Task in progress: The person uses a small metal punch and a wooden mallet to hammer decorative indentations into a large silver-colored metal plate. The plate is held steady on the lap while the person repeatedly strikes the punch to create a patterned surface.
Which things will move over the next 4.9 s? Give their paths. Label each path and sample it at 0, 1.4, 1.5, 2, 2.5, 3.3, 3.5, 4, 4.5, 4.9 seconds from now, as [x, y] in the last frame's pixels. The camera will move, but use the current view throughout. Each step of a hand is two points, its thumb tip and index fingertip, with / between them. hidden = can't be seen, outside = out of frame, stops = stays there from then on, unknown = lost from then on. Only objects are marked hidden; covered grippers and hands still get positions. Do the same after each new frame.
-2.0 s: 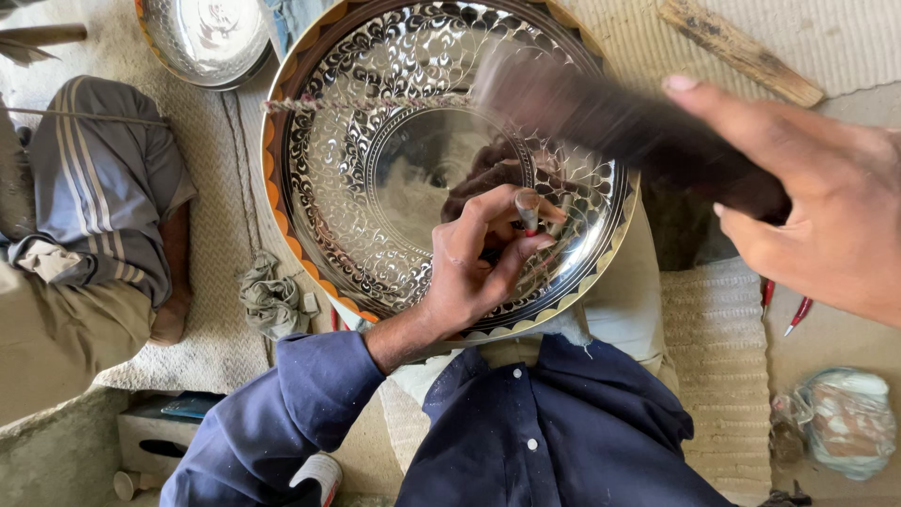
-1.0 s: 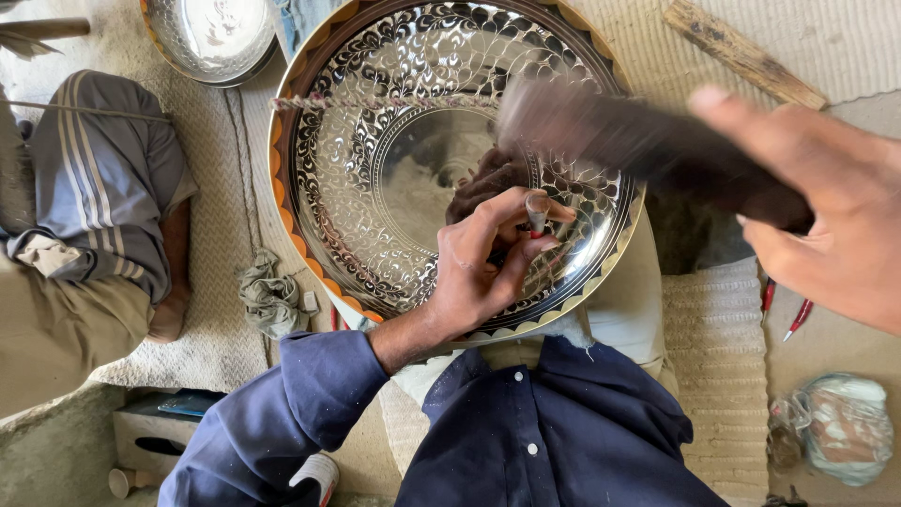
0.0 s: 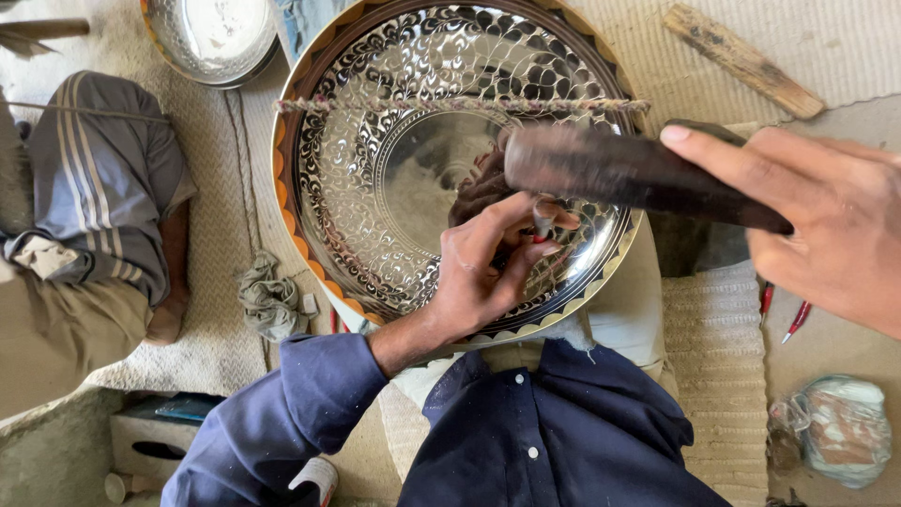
dark wooden mallet: [648, 175] [785, 271] [784, 260] [769, 201] [798, 152] [634, 194] [630, 184] [633, 182] [655, 157] [668, 154]
small metal punch with red band: [543, 225] [405, 391] [392, 407] [536, 242] [543, 243] [530, 238] [533, 236] [534, 238] [540, 239] [543, 238]
left hand: [549, 244]/[547, 198] [455, 395]/[415, 337] [482, 411]/[445, 344] [541, 271]/[542, 217] [542, 272]/[549, 218] [536, 260]/[531, 209] [537, 260]/[532, 209] [539, 260]/[534, 211] [543, 263]/[542, 213] [543, 263]/[543, 210]
right hand: [752, 213]/[692, 122] [652, 281]/[753, 235] [654, 285]/[742, 229] [690, 290]/[737, 251] [719, 273]/[734, 216] [728, 234]/[708, 152] [727, 218]/[679, 135] [729, 232]/[661, 140] [724, 238]/[680, 133] [732, 238]/[698, 114]

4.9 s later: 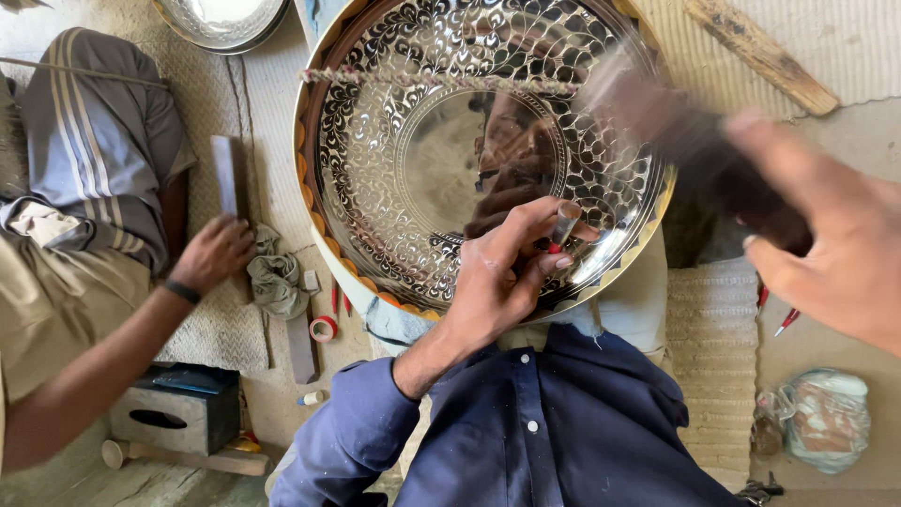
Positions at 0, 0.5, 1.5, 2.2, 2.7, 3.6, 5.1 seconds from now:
dark wooden mallet: [695, 148] [669, 189] [882, 139] [712, 201] [775, 153] [730, 176] [774, 121]
small metal punch with red band: [560, 230] [564, 236] [594, 228] [594, 235] [601, 230] [584, 215] [591, 220]
left hand: [558, 255]/[563, 201] [561, 259]/[567, 205] [593, 261]/[606, 193] [597, 262]/[608, 207] [595, 259]/[613, 194] [600, 241]/[595, 186] [586, 246]/[600, 187]
right hand: [752, 238]/[734, 108] [762, 240]/[704, 148] [782, 237]/[800, 201] [805, 246]/[804, 139] [823, 235]/[797, 150] [799, 236]/[752, 156] [792, 218]/[738, 119]

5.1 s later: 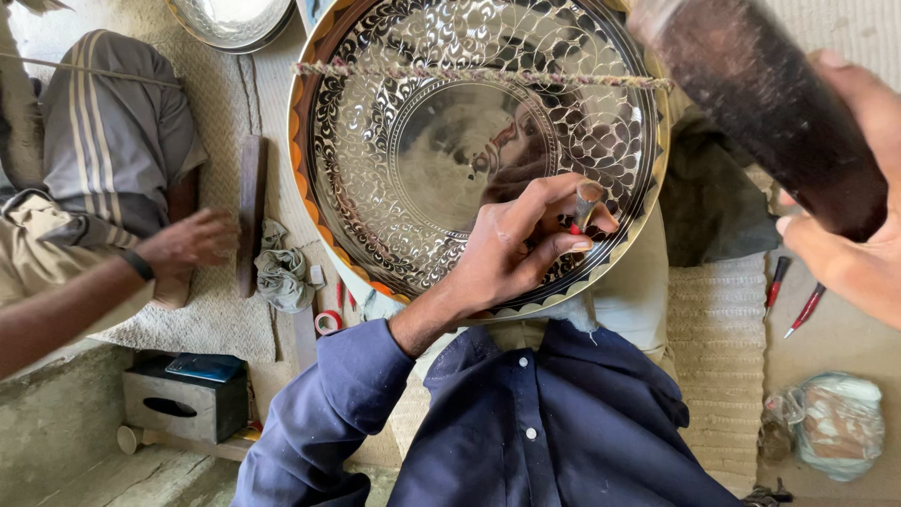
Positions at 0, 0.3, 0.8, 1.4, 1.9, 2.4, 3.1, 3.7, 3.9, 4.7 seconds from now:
dark wooden mallet: [767, 110] [693, 178] [727, 144] [733, 137] [713, 120] [666, 176] [717, 129] [679, 157] [766, 70] [658, 170]
small metal punch with red band: [581, 211] [578, 218] [577, 215] [571, 205] [572, 202] [570, 214] [571, 206] [566, 199] [567, 198] [567, 207]
left hand: [577, 237]/[589, 178] [581, 242]/[590, 193] [574, 242]/[585, 186] [575, 231]/[574, 173] [573, 226]/[577, 168] [572, 233]/[578, 173] [572, 230]/[580, 175] [573, 224]/[567, 175] [569, 220]/[565, 167] [571, 226]/[575, 178]
right hand: [787, 210]/[730, 109] [808, 210]/[723, 138] [810, 191]/[753, 120] [827, 180]/[816, 141] [793, 207]/[743, 108] [790, 188]/[742, 107] [817, 186]/[740, 108] [796, 191]/[739, 122] [801, 170]/[820, 132] [794, 195]/[740, 110]

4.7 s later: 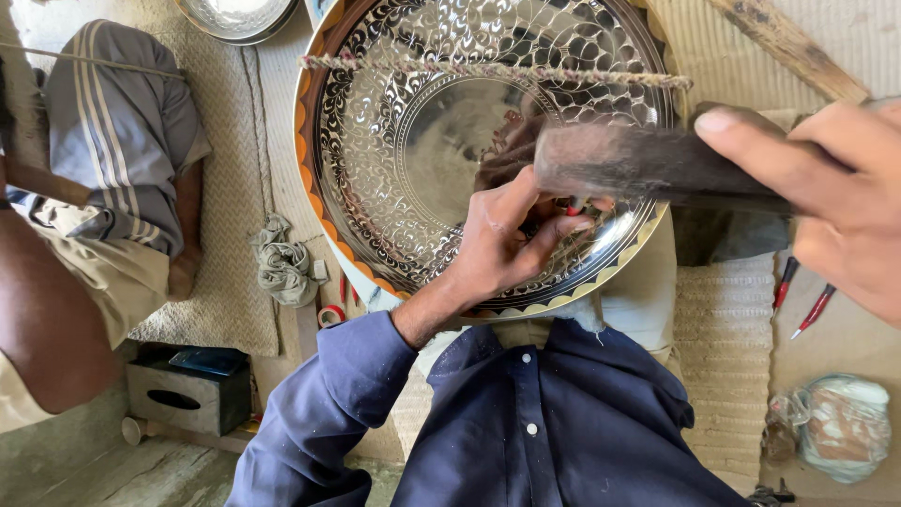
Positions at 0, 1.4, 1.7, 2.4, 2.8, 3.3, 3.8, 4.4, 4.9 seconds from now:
dark wooden mallet: [669, 168] [697, 167] [700, 156] [698, 155] [716, 151] [852, 83] [756, 152] [766, 120] [763, 162]
small metal punch with red band: [576, 204] [575, 202] [571, 194] [581, 195] [583, 195] [584, 192] [578, 194] [567, 170] [595, 197]
left hand: [579, 223]/[585, 175] [578, 221]/[587, 175] [575, 211]/[578, 156] [582, 216]/[596, 167] [581, 219]/[591, 165] [576, 218]/[585, 161] [580, 215]/[587, 163] [576, 202]/[576, 147] [581, 221]/[607, 165]
right hand: [808, 195]/[756, 107] [832, 181]/[775, 114] [822, 190]/[767, 119] [782, 205]/[754, 124] [808, 211]/[805, 156] [820, 209]/[821, 170] [823, 204]/[830, 184] [826, 198]/[841, 200] [837, 224]/[851, 236]

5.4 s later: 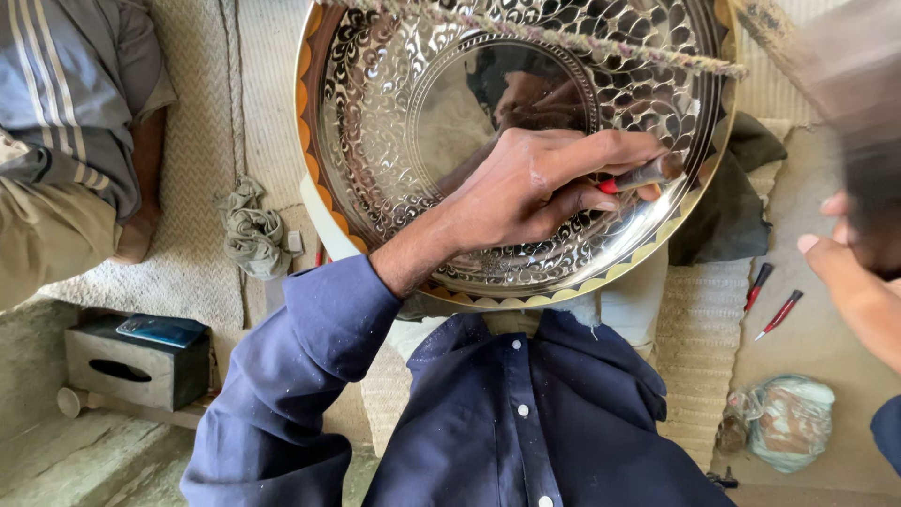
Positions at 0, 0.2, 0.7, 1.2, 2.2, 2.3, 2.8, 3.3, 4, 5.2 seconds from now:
dark wooden mallet: [866, 134] [891, 197] [804, 166] [803, 164] [799, 156] [851, 191] [780, 241] [890, 290] [855, 212] [817, 200]
small metal punch with red band: [636, 176] [638, 175] [630, 178] [635, 174] [618, 135] [613, 118] [636, 143] [652, 187] [655, 195] [654, 198]
left hand: [612, 202]/[651, 142] [611, 203]/[647, 142] [614, 200]/[653, 139] [603, 200]/[643, 150] [614, 174]/[633, 108] [610, 159]/[626, 91] [619, 193]/[648, 101] [635, 214]/[681, 144] [622, 219]/[677, 157] [627, 221]/[687, 159]
right hand: [820, 239]/[835, 230] [826, 235]/[842, 229] [845, 233]/[854, 238] [862, 229]/[866, 241] [801, 238]/[882, 158] [762, 247]/[890, 180] [677, 296]/[726, 277] [783, 315]/[832, 300] [842, 282]/[863, 270] [865, 271]/outside

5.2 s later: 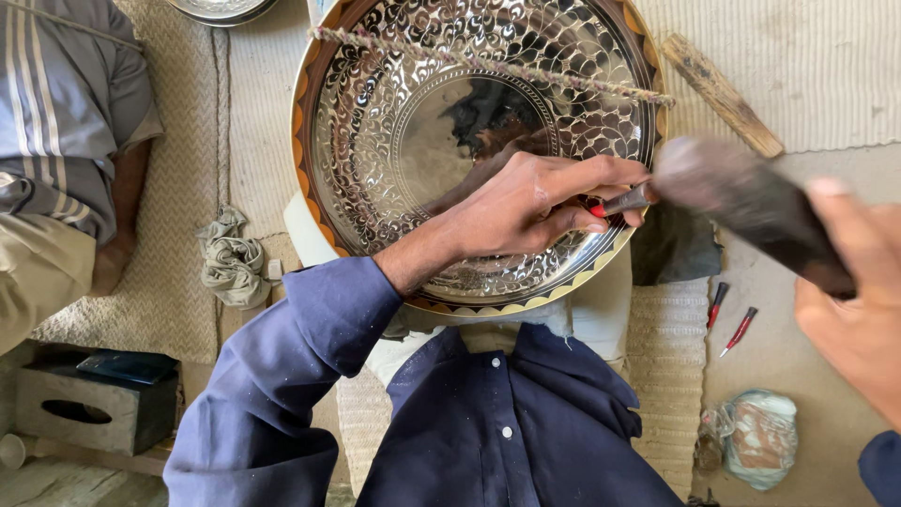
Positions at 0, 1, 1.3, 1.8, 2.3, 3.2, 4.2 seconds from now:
dark wooden mallet: [757, 208] [893, 258] [885, 172] [858, 299] [796, 185] [842, 173] [832, 164]
small metal punch with red band: [621, 201] [625, 188] [627, 196] [626, 190] [626, 175] [631, 182] [631, 186]
left hand: [600, 224]/[645, 165] [605, 214]/[638, 149] [603, 219]/[641, 161] [607, 214]/[645, 155] [613, 203]/[644, 140] [609, 209]/[643, 148] [609, 206]/[645, 148]
right hand: [802, 268]/[858, 192] [823, 259]/[847, 252] [821, 256]/[845, 217] [816, 257]/[843, 256] [791, 270]/[804, 243] [793, 257]/[809, 240] [785, 261]/[805, 227]

